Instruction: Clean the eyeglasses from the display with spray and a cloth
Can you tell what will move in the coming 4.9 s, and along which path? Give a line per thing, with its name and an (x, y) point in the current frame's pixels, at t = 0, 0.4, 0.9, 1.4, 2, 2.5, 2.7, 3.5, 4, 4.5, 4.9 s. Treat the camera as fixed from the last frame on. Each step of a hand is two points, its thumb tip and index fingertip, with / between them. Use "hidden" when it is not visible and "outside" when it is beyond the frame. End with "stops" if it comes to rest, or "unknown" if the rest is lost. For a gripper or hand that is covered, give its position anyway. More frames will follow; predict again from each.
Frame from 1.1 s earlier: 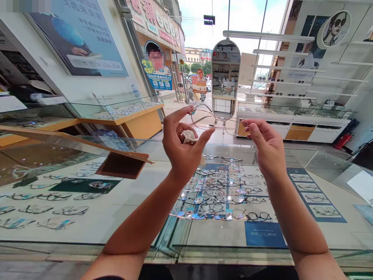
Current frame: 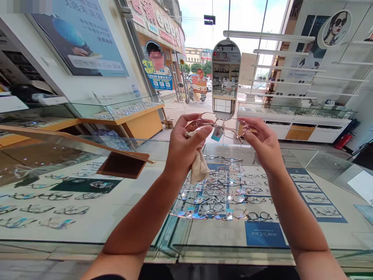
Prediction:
thin metal-frame eyeglasses: (221, 128) (233, 134) (231, 136) (217, 150) hidden hidden hidden hidden hidden hidden hidden
beige cleaning cloth: (198, 162) (198, 175) (195, 177) (152, 154) (161, 132) (157, 134) (158, 136) (198, 169) (204, 174) (208, 177) (209, 182)
black-frame eyeglasses: hidden hidden hidden hidden hidden hidden hidden (237, 155) (230, 163) (219, 165) (225, 167)
left hand: (214, 125)/(200, 119) (226, 135)/(224, 143) (229, 138)/(229, 154) (173, 126)/(170, 126) (178, 128)/(176, 127) (178, 130)/(177, 130) (177, 130)/(178, 130) (216, 161)/(212, 170) (214, 165)/(211, 170) (224, 169)/(221, 170) (219, 172)/(222, 173)
right hand: (242, 131)/(235, 121) (228, 144)/(226, 132) (234, 139)/(231, 140) (217, 151)/(220, 153) (204, 163)/(205, 161) (206, 161)/(207, 155) (206, 161)/(207, 155) (241, 160)/(235, 156) (233, 171)/(228, 163) (225, 182)/(219, 170) (227, 172)/(226, 177)

